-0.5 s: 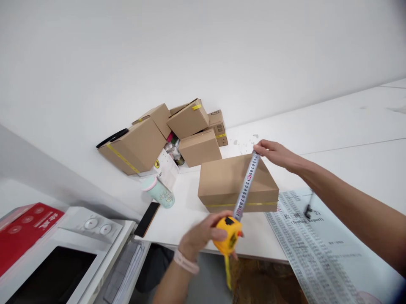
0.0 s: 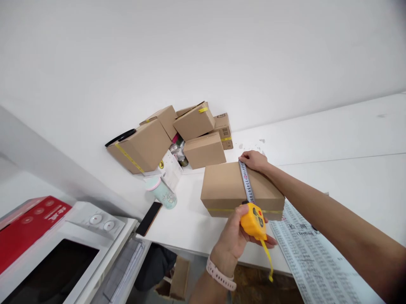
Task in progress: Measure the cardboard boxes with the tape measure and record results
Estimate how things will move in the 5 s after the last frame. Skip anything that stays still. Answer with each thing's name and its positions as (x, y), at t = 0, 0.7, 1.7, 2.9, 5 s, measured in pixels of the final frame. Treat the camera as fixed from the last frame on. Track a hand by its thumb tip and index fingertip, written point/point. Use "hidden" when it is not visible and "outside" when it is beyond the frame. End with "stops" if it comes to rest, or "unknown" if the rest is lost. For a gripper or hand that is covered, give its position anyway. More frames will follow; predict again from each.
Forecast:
yellow tape measure: (254, 221) (252, 229) (196, 205) (264, 287) outside
flat cardboard box with yellow tape: (240, 190) (240, 190) (247, 196) (249, 197) (251, 208)
left hand: (244, 203)/(259, 214) (244, 214)/(258, 218) (196, 204)/(195, 192) outside/(269, 267) outside/(269, 281)
right hand: (240, 159)/(241, 162) (239, 160)/(243, 164) (273, 176)/(273, 169) (269, 171)/(249, 164) (377, 225)/(354, 193)

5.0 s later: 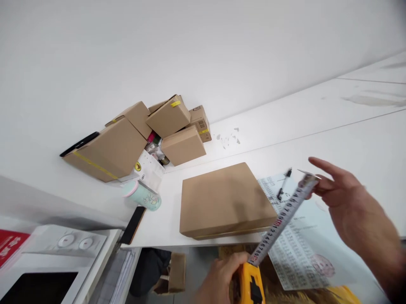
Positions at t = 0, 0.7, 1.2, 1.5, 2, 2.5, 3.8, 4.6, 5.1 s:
yellow tape measure: (249, 285) (234, 226) (209, 186) (210, 180) (207, 164) (207, 158) stops
flat cardboard box with yellow tape: (223, 202) (223, 202) (223, 202) (224, 183) (217, 170) (214, 167) stops
black and white pen: (284, 185) (284, 185) (283, 182) (293, 188) (282, 214) (327, 188) (301, 171) stops
light blue printed report sheet: (306, 234) (306, 234) (306, 234) (291, 220) (284, 217) (301, 227) (302, 235) (297, 219) (297, 219)
left hand: outside/(246, 257) (244, 236)/(221, 203) (217, 187)/(208, 176) (218, 181)/(208, 171) (214, 165)/(206, 156) (255, 187)/(255, 176) (302, 232)/(284, 193) (295, 217)/(281, 193) (295, 218)/(280, 193)
right hand: (316, 190)/(299, 167) (303, 193)/(292, 189) (288, 179)/(283, 183) (289, 189)/(277, 183) (278, 208)/(269, 204) (304, 184)/(290, 181) (276, 174)/(281, 177) (275, 177)/(284, 182) (276, 178)/(283, 183)

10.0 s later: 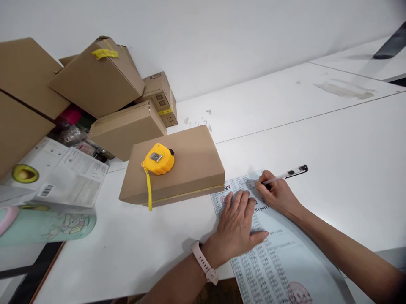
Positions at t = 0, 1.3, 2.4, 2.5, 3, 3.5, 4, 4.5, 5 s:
yellow tape measure: (159, 160) (173, 157) (114, 168) (115, 168) (118, 168) (118, 169) (139, 217) (163, 193) (165, 178)
black and white pen: (282, 177) (280, 251) stops
left hand: (271, 236)/(255, 201) (149, 159)/(166, 153) (101, 163)/(113, 160) stops
right hand: (255, 182)/(262, 187) (213, 143)/(202, 155) (201, 145)/(210, 146) (201, 145)/(210, 145) (202, 145)/(209, 145) (205, 144)/(209, 146) (180, 141)/(194, 144) (173, 120)/(171, 125) (168, 134)/(169, 137)

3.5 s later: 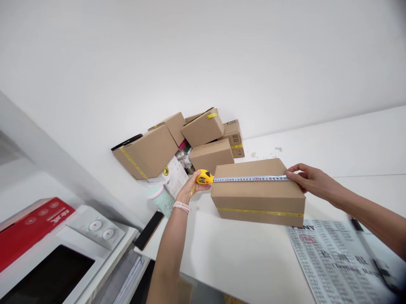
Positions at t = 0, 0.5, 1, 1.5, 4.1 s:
yellow tape measure: (204, 178) (222, 213) (240, 203) (241, 192) hidden
right hand: (283, 172)/(287, 175) (267, 164)/(277, 169) (257, 151)/(250, 154) (249, 160)/(246, 163) (286, 176)/(270, 162)

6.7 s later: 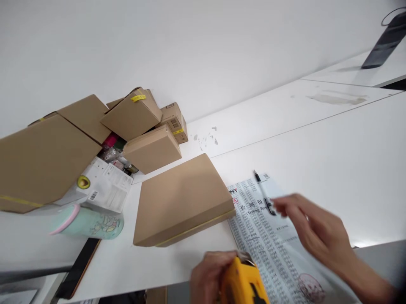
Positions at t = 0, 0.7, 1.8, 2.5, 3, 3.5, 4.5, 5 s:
yellow tape measure: (244, 284) (171, 190) (170, 196) stops
black and white pen: (264, 193) (270, 185) (284, 179) (284, 180) (285, 180) stops
left hand: (219, 265)/(223, 255) (189, 196)/(178, 183) (285, 230)/(265, 200) stops
right hand: (281, 199)/(265, 194) (265, 175)/(267, 181) (254, 182)/(262, 188) stops

